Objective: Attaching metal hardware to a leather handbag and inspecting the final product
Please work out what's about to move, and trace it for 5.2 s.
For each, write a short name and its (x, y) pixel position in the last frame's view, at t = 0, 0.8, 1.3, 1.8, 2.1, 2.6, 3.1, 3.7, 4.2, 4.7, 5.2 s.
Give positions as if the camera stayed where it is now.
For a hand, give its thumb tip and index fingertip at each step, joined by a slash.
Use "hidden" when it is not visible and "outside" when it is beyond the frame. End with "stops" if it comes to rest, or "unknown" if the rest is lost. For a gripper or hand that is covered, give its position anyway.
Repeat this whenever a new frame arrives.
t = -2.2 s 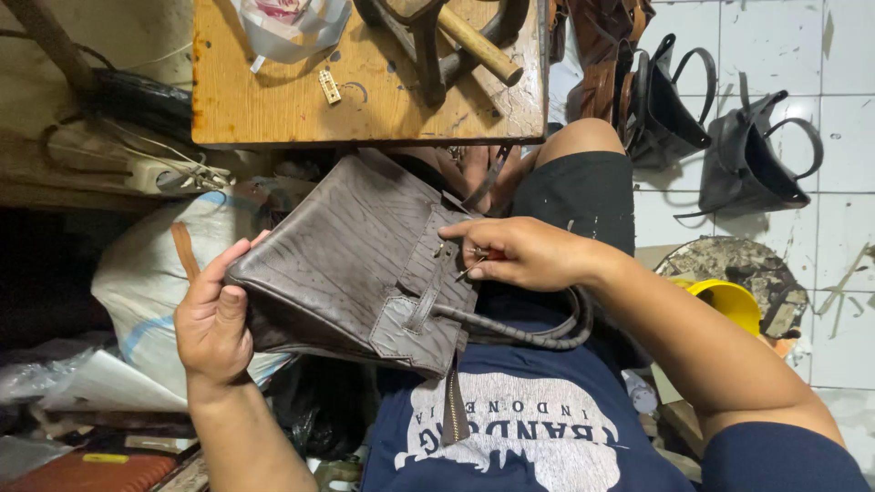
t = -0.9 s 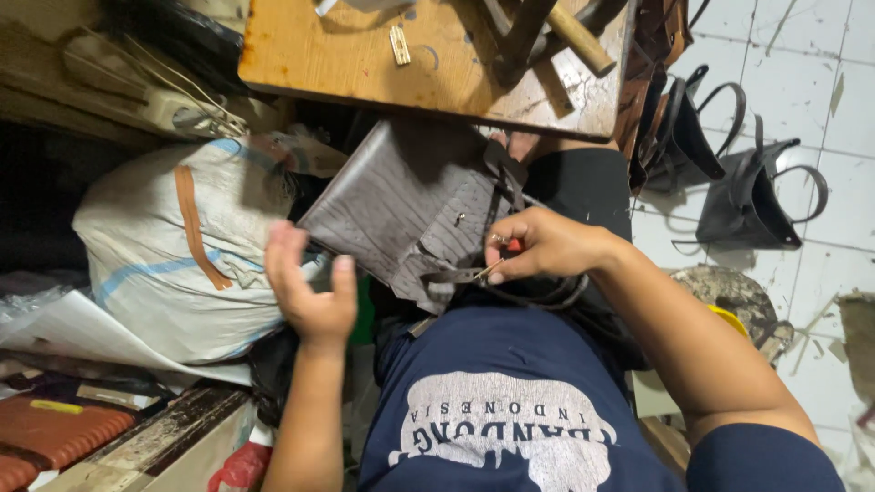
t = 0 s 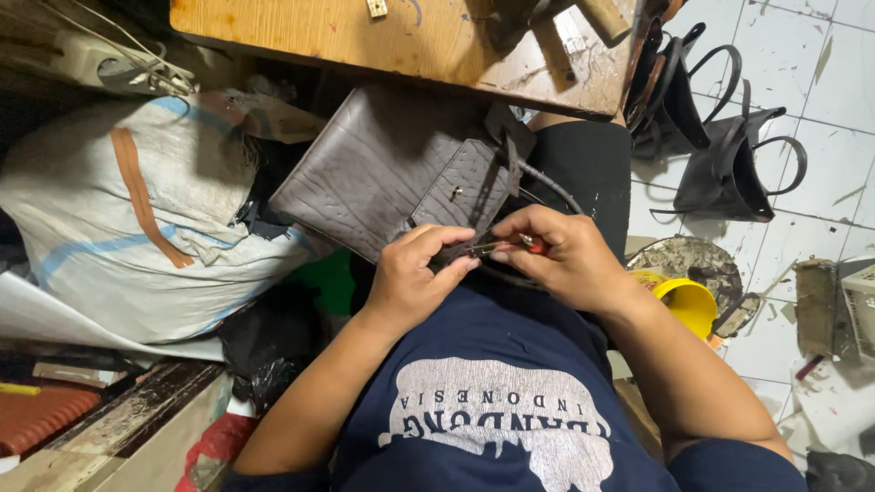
gray-brown leather handbag: (399, 175) (391, 170) (389, 163) (389, 163) (387, 162) (388, 164) (385, 164) (391, 165) (381, 164) stops
red-handled screwdriver: (533, 245) (514, 231) (530, 228) (528, 227) (521, 226) (521, 227) (528, 219) (518, 220) (501, 212) (469, 206) (466, 194)
slotted metal clasp plate: (483, 247) (466, 239) (470, 237) (474, 238) (470, 239) (472, 238) (474, 233) (472, 236) (437, 216) hidden hidden
left hand: (476, 258)/(474, 230) (462, 247)/(462, 230) (463, 245)/(462, 228) (464, 245)/(465, 226) (468, 252)/(462, 225) (468, 251)/(464, 229) (458, 240)/(459, 226) (464, 245)/(464, 233) (430, 230)/(428, 219) (423, 236)/(422, 228) (422, 236)/(423, 227)
right hand: (495, 257)/(493, 236) (481, 241)/(481, 223) (485, 235)/(496, 215) (489, 242)/(494, 221) (486, 243)/(488, 229) (484, 239)/(486, 229) (494, 226)/(489, 208) (484, 232)/(488, 207) (454, 224)/(457, 179) (438, 217)/(434, 216) (422, 205)/(422, 198)

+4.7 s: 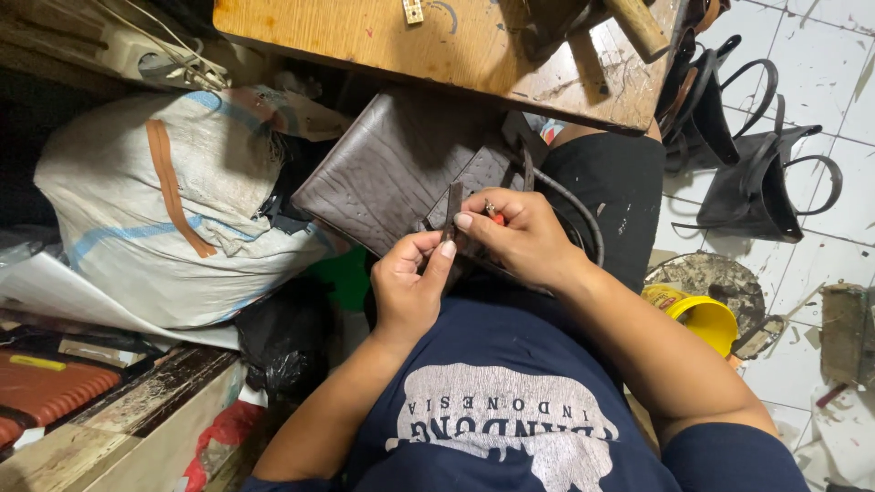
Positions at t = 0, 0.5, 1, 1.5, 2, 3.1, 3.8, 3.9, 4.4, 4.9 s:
gray-brown leather handbag: (407, 171) (405, 170) (403, 170) (401, 182) (391, 171) (387, 164) (381, 163) (388, 159) (413, 160) (419, 157)
red-handled screwdriver: (495, 216) (493, 204) (483, 208) hidden hidden hidden (489, 145) (493, 182) (490, 218) (486, 235)
gold perforated backing plate: (413, 10) (413, 10) (413, 10) (413, 10) (408, 2) outside (445, 158) (452, 190) (448, 216) (435, 223)
left hand: (448, 243)/(447, 235) (447, 242)/(448, 233) (444, 240)/(439, 235) (424, 231)/(418, 233) (414, 223)/(410, 225) (410, 215)/(406, 218) (426, 213)/(419, 205) (434, 215)/(425, 207) (441, 222)/(432, 216) (428, 233)/(422, 208)
right hand: (463, 225)/(459, 224) (449, 213)/(449, 206) (445, 221)/(442, 186) (435, 64)/(438, 48) (402, 28)/(410, 11) (418, 6)/outside (451, 166)/(444, 138) (453, 200)/(450, 171) (454, 223)/(454, 209) (451, 231)/(444, 215)

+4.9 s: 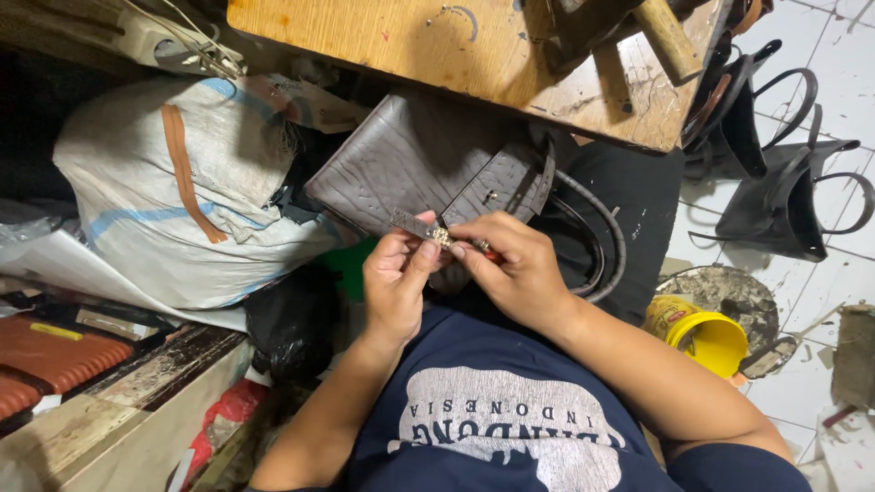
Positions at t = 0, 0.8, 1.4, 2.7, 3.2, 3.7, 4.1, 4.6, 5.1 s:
gray-brown leather handbag: (427, 167) (426, 163) (427, 163) (426, 163) (427, 165) (428, 164) (429, 164) (429, 173) (418, 182)
left hand: (432, 243)/(427, 216) (418, 247)/(427, 222) (426, 247)/(426, 239) (429, 250)/(424, 240) (431, 251)/(427, 244) (435, 249)/(430, 243) (433, 248)/(427, 234) (438, 252)/(436, 243) (424, 239)/(421, 242)
right hand: (454, 246)/(448, 230) (441, 247)/(434, 228) (445, 253)/(437, 228) (451, 257)/(451, 259) (454, 257)/(453, 258) (454, 254)/(452, 254) (450, 261)/(451, 257) (449, 257)/(454, 259) (489, 167)/(480, 179)

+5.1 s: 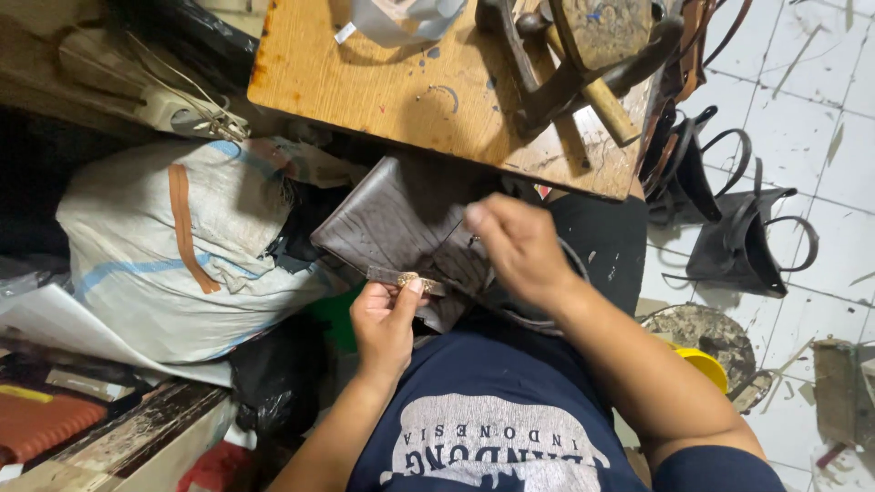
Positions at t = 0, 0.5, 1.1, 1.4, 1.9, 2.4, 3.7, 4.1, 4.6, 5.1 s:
red-handled screwdriver: hidden hidden hidden (491, 263) (495, 282) (493, 287) (480, 283) stops
gold perforated backing plate: (417, 283) (414, 285) (411, 277) (419, 278) (425, 278) (426, 281) (433, 293) stops
left hand: (416, 281)/(414, 283) (412, 284)/(411, 287) (409, 275)/(408, 279) (419, 277)/(417, 277) (425, 278)/(422, 280) (425, 281)/(422, 283) (436, 293)/(430, 292) stops
right hand: (473, 214)/(466, 224) (436, 86)/(429, 89) (459, 161)/(465, 165) (453, 277)/(453, 261) (458, 301)/(456, 285) (456, 300)/(458, 287) (444, 302)/(454, 285) (445, 303)/(449, 286) stops

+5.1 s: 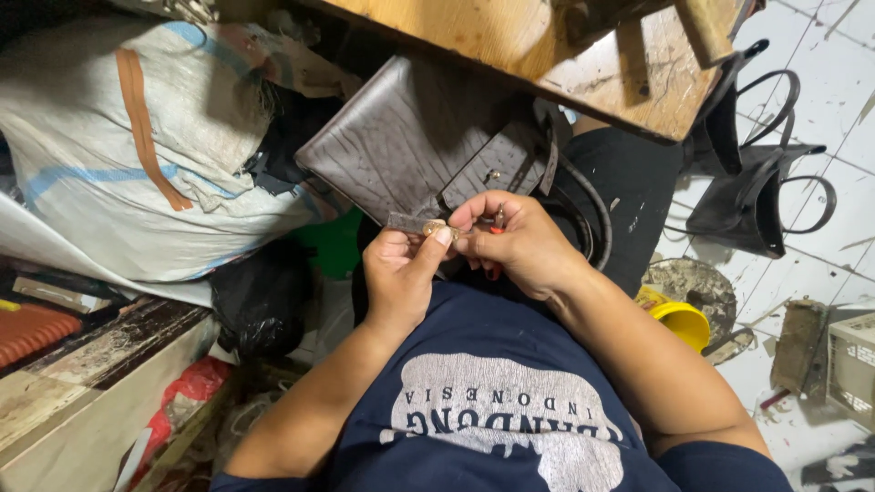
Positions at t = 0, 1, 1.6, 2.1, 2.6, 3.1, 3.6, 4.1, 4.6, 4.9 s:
red-handled screwdriver: (495, 232) (515, 268) (489, 258) (482, 253) (483, 255) (490, 262) stops
left hand: (445, 228)/(441, 231) (446, 228)/(443, 229) (447, 228)/(443, 231) (448, 230)/(443, 231) (455, 236)/(448, 233) stops
right hand: (456, 247)/(457, 226) (501, 283)/(501, 257) (495, 269)/(495, 256) (486, 262)/(486, 252) (495, 265)/(490, 260) (494, 275)/(506, 264) (487, 276)/(503, 254) (493, 278)/(513, 269) stops

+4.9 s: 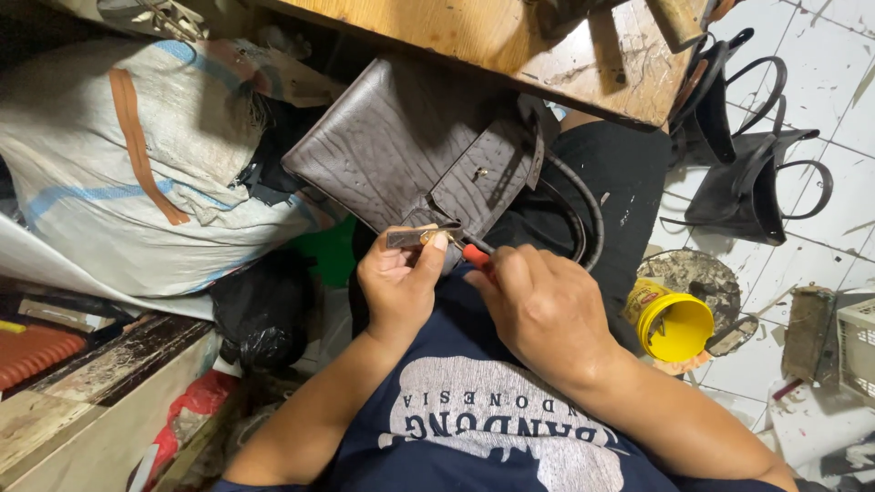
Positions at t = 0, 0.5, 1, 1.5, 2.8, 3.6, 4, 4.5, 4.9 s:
gray-brown leather handbag: (413, 146) (413, 145) (414, 146) (413, 146) (398, 155) (393, 145) (404, 146) (401, 143) (396, 143)
red-handled screwdriver: (474, 254) (474, 252) (475, 253) (473, 251) hidden (504, 184) (513, 201) (507, 198) (504, 200)
gold perforated backing plate: (432, 236) (433, 236) (434, 236) (434, 237) (414, 231) (429, 207) (445, 207) (448, 205) (453, 206)
left hand: (440, 238)/(427, 239) (442, 238)/(430, 238) (443, 238)/(429, 238) (441, 238)/(427, 238) (419, 234)/(414, 230) (435, 216)/(433, 193) (442, 212)/(447, 186) (448, 215)/(447, 211) (452, 222)/(449, 214)
right hand: (476, 275)/(497, 263) (476, 274)/(497, 263) (473, 271)/(497, 258) (474, 267)/(494, 262) outside (458, 209)/(459, 190) (465, 221)/(469, 203) (456, 214)/(457, 200) (456, 218)/(459, 206)

